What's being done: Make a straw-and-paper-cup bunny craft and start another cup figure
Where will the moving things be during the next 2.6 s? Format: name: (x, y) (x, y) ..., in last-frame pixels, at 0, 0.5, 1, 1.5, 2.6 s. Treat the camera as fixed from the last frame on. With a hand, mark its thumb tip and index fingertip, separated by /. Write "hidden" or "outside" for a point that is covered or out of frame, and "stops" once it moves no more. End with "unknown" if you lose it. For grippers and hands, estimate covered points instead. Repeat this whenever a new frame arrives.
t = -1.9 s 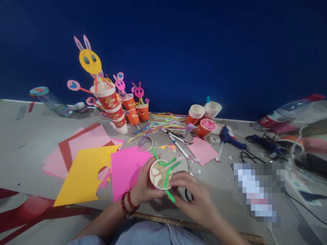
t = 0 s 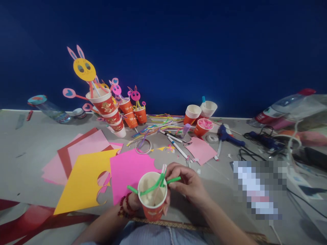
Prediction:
red paper cup with green straws: (153, 196) (153, 195) (152, 194) (154, 192) (157, 206)
right hand: (170, 185)/(171, 184) (169, 184)/(169, 183) (169, 185)/(168, 184) (178, 186)/(169, 170) (146, 194)/(147, 189)

